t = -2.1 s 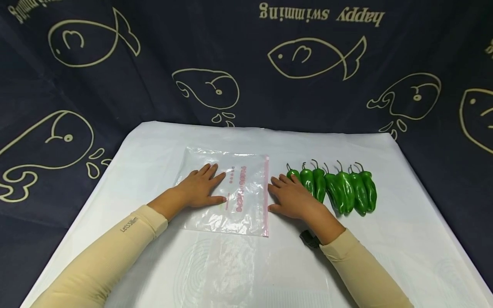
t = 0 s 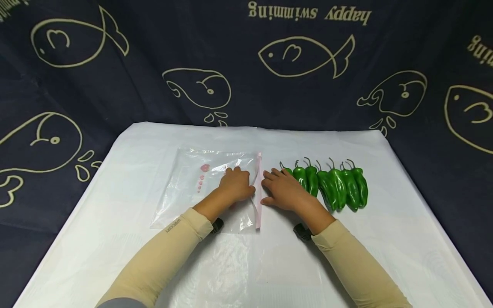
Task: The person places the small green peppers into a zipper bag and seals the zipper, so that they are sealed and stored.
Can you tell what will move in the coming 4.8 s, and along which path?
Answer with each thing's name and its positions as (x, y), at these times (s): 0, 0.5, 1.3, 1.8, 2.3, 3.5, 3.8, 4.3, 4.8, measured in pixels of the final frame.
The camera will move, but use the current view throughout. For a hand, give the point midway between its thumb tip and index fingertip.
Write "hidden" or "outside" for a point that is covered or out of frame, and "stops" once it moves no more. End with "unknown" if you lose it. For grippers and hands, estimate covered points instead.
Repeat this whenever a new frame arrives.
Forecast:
small green pepper: (288, 178) (288, 178) (288, 178) (288, 178) (288, 178) (288, 178) (286, 189) (284, 189) (281, 187)
left hand: (251, 186) (249, 186) (249, 188) (226, 178) (215, 181) (224, 178) (223, 177) unknown
right hand: (263, 193) (258, 191) (257, 191) (257, 191) (257, 191) (287, 177) (285, 178) (281, 179) (278, 179)

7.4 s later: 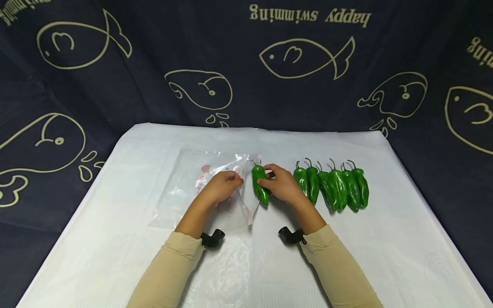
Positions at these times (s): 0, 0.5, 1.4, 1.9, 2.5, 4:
clear zipper bag with pink seal: (208, 190) (214, 190) (220, 186) stops
small green pepper: (260, 184) (261, 180) (260, 183) (257, 184) (248, 188) (242, 188)
left hand: (241, 185) (247, 183) (253, 183) (248, 178) stops
right hand: (260, 175) (262, 171) (260, 173) (259, 176) (254, 182) (302, 172)

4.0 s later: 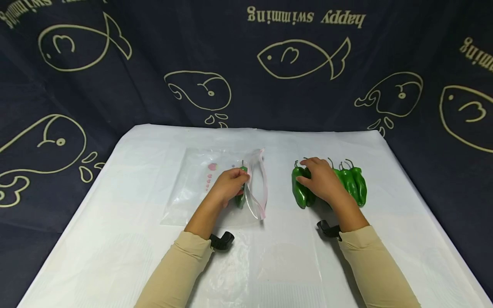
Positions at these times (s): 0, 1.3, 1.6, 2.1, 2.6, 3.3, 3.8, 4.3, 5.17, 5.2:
small green pepper: (299, 187) (294, 186) (293, 185) (289, 184) (276, 183) (259, 182) (251, 186) (242, 186) stops
right hand: (300, 171) (287, 175) (288, 174) (285, 173) (274, 171) (259, 171) (256, 179) (256, 178) (303, 164) (304, 165)

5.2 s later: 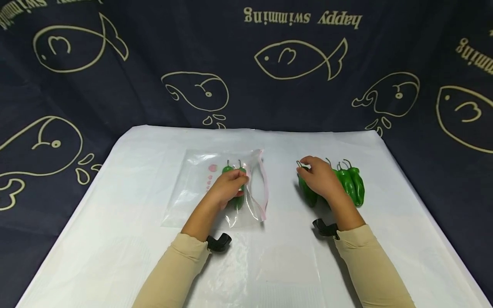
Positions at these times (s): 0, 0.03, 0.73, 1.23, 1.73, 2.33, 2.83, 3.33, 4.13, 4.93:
small green pepper: (307, 187) (308, 187) (308, 186) (305, 186) (299, 185) (277, 179) (263, 180) (263, 185) (263, 188) (253, 187)
right hand: (300, 165) (302, 165) (302, 172) (299, 175) (294, 174) (276, 164) (265, 165) (262, 172) (263, 174) (256, 180)

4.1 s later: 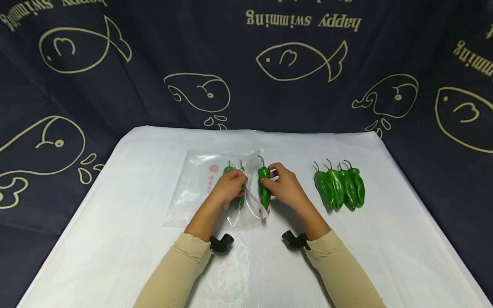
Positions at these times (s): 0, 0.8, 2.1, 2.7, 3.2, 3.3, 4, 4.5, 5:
small green pepper: (264, 187) (254, 187) (237, 190) stops
small green pepper: (323, 188) (323, 188) (323, 188) (323, 188) (323, 188) (323, 188) (322, 189) (308, 186) (285, 180)
right hand: (265, 174) (257, 180) (282, 165) (320, 167) (323, 177) (322, 178) (320, 180) (308, 176) (285, 169)

